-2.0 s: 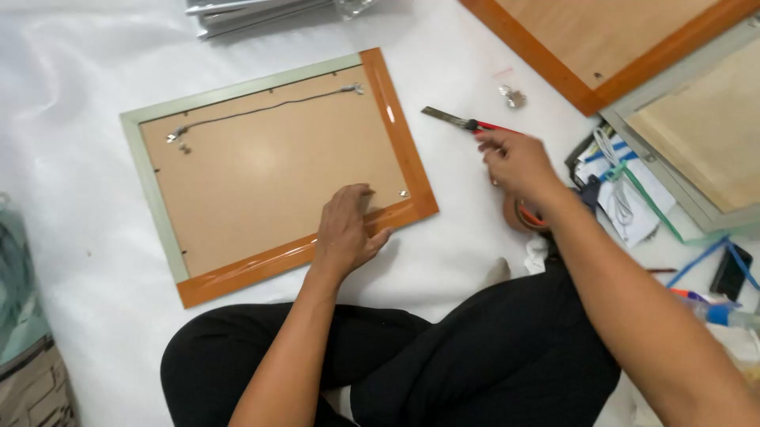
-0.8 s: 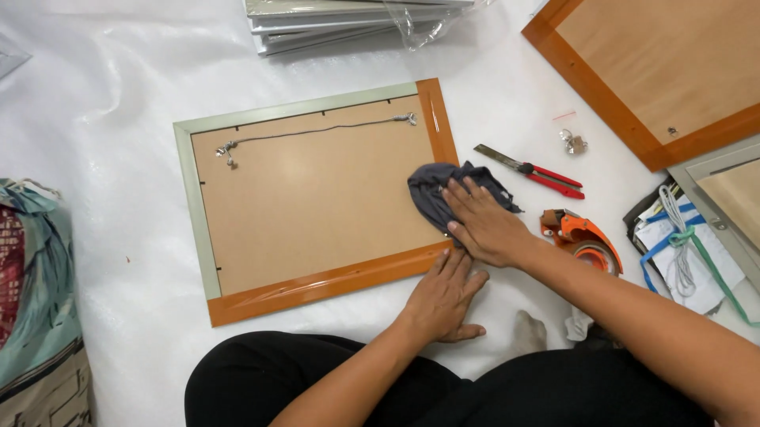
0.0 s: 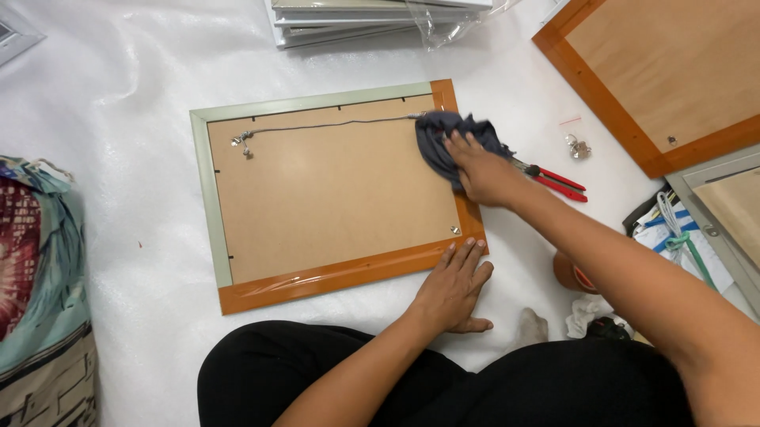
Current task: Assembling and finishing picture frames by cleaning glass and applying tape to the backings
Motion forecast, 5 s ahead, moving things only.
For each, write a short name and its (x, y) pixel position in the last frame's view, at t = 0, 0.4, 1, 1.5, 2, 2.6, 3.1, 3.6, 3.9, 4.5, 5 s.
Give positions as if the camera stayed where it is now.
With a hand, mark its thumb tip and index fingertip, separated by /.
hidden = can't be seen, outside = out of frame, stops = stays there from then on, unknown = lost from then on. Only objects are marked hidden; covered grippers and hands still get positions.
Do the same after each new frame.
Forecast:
dark grey cloth: (457, 145) (470, 200) (486, 153) (487, 173) (450, 133) (447, 109) (448, 111) (452, 92) (468, 195) (490, 244) (479, 236)
left hand: (491, 328)/(482, 273) (491, 326)/(484, 257) (490, 320)/(486, 273) (488, 323)/(484, 275) (490, 318)/(484, 271) (490, 319)/(486, 273) (491, 318)/(487, 273) (490, 313)/(486, 270) (486, 320)/(485, 277) (510, 328)/(505, 305) (500, 299)/(497, 288)
right hand: (464, 172)/(448, 143) (466, 234)/(463, 199) (493, 131)/(488, 118) (492, 182)/(487, 160) (456, 140)/(453, 129) (459, 122)/(448, 96) (452, 102)/(436, 80) (461, 105)/(447, 90) (480, 208)/(461, 197) (506, 256)/(489, 249) (492, 250)/(474, 236)

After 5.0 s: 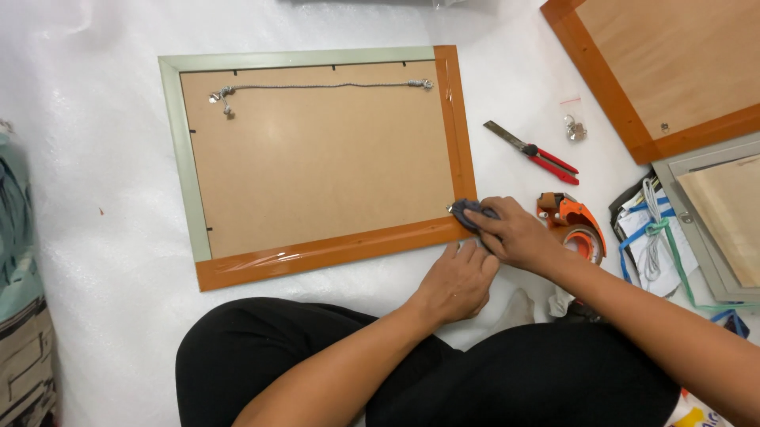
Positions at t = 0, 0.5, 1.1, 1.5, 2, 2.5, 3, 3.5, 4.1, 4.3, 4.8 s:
pale green picture frame with hanging cord: (321, 166) (321, 166) (321, 166) (321, 166) (321, 166) (321, 166) (321, 166) (321, 166) (334, 137) (317, 140) (314, 126)
dark grey cloth: (470, 213) (445, 53) (467, 215) (505, 268) (506, 259) stops
orange tape dispenser with brown tape: (574, 228) (574, 228) (574, 228) (574, 228) (574, 228) (574, 228) (574, 228) (577, 234) (587, 219) stops
left hand: (486, 280)/(484, 269) (471, 264)/(467, 253) (469, 263)/(468, 261) (457, 326)/(443, 313) (459, 282)/(453, 244) (456, 272)/(455, 235) (439, 249)/(416, 216) (440, 249)/(416, 227) (350, 225)/(403, 236) (360, 230)/(382, 240) (356, 227)/(369, 241)
right hand: (482, 230)/(465, 214) (454, 69)/(443, 45) (480, 239)/(458, 221) (499, 269)/(493, 244) (474, 260)/(467, 242) (461, 236)/(461, 235) (583, 202)/(588, 212) (592, 215)/(599, 222) (377, 105)/(388, 70) (297, 67)/(304, 9) (286, 24)/outside

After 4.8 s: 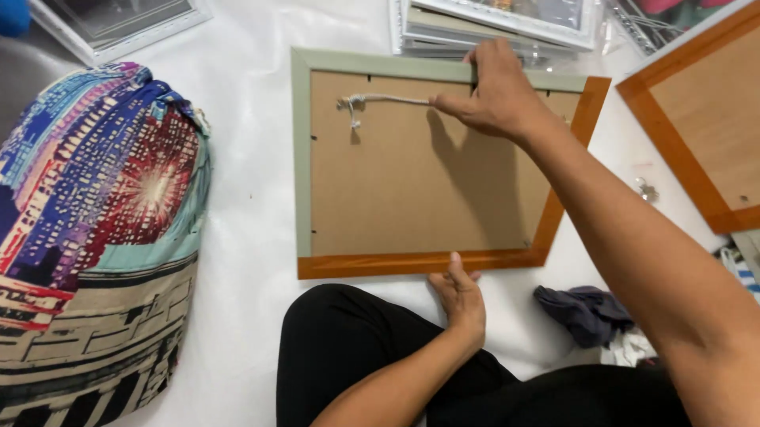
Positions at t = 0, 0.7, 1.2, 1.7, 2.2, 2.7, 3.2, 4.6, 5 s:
pale green picture frame with hanging cord: (433, 172) (533, 131) (454, 168) (451, 193) (442, 193) stops
orange tape dispenser with brown tape: (675, 289) (675, 289) (675, 289) (675, 289) (653, 304) (751, 200) (758, 185) (691, 181) (678, 181)
left hand: (451, 257)/(457, 275) (580, 62)/outside (493, 100)/(466, 76) (490, 144)/(460, 105) (554, 296)/(552, 276) (530, 212)/(494, 161) (587, 155)/(542, 113) (696, 118)/(649, 121) (658, 124)/(641, 124)
right hand: (436, 100)/(471, 66) (578, 271)/(547, 249) (479, 272)/(450, 274) (472, 305)/(466, 312) (656, 323)/(669, 317) (742, 224)/(742, 211) (729, 204)/(733, 196) (654, 219)/(693, 180) (646, 218)/(682, 179)

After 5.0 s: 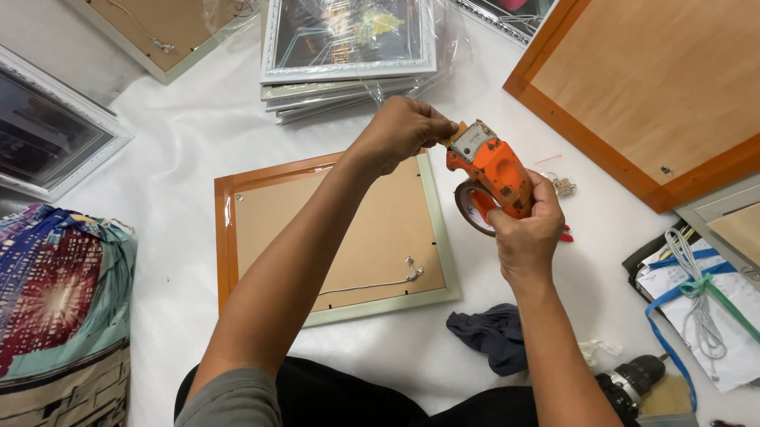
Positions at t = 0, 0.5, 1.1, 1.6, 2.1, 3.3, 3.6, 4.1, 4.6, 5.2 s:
orange tape dispenser with brown tape: (489, 178) (434, 208) (446, 224) (444, 224) (442, 226) (439, 231) stops
left hand: (455, 129)/(450, 132) (419, 168)/(413, 168) (426, 148)/(419, 147) stops
right hand: (492, 219)/(510, 172) (423, 247)/(443, 202) (429, 269)/(448, 224) (425, 259)/(445, 225) stops

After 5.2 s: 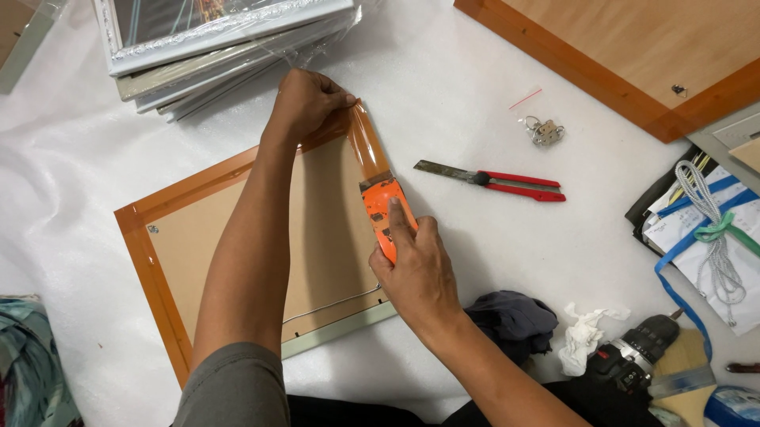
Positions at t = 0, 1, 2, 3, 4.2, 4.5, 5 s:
red utility knife: (489, 180) (489, 180) (489, 180) (492, 153) (399, 62) (402, 63) (416, 54)
left hand: (351, 100)/(346, 99) (349, 103)/(326, 110) (363, 115)/(345, 69) (341, 89)/(335, 90) stops
right hand: (380, 248)/(396, 200) (384, 249)/(397, 200) (384, 247)/(392, 200) (507, 175)/(509, 160) (413, 44)/(391, 52) (417, 47)/(393, 53) (428, 40)/(405, 44)

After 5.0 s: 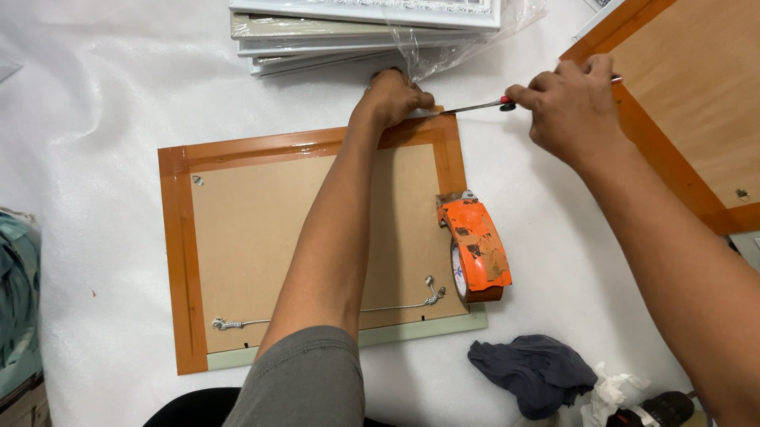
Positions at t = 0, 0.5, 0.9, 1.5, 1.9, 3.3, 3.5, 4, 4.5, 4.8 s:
dark grey cloth: (534, 371) (534, 371) (534, 371) (534, 371) (534, 371) (534, 371) (534, 371) (534, 371) (534, 371) (547, 400)
red utility knife: (513, 101) (531, 159) (539, 158) stops
small scrap of brown tape: (435, 109) (419, 93) (419, 86) hidden hidden (315, 12) stops
left hand: (432, 106)/(423, 110) (450, 103)/(415, 100) (444, 105)/(415, 85) (414, 184)/(384, 179) (393, 68)/(371, 77) (413, 159)/(451, 127) (421, 190)/(459, 118) (427, 246)/(480, 182) (418, 247)/(468, 186) (416, 244)/(466, 186)
right hand: (541, 94)/(516, 90) (540, 208)/(565, 182) (534, 226)/(550, 206) (534, 222)/(547, 207) (534, 225)/(546, 209) (533, 225)/(545, 212) (533, 227)/(544, 212) (533, 227)/(545, 213) (460, 273)/(511, 229) (572, 408)/(551, 399)

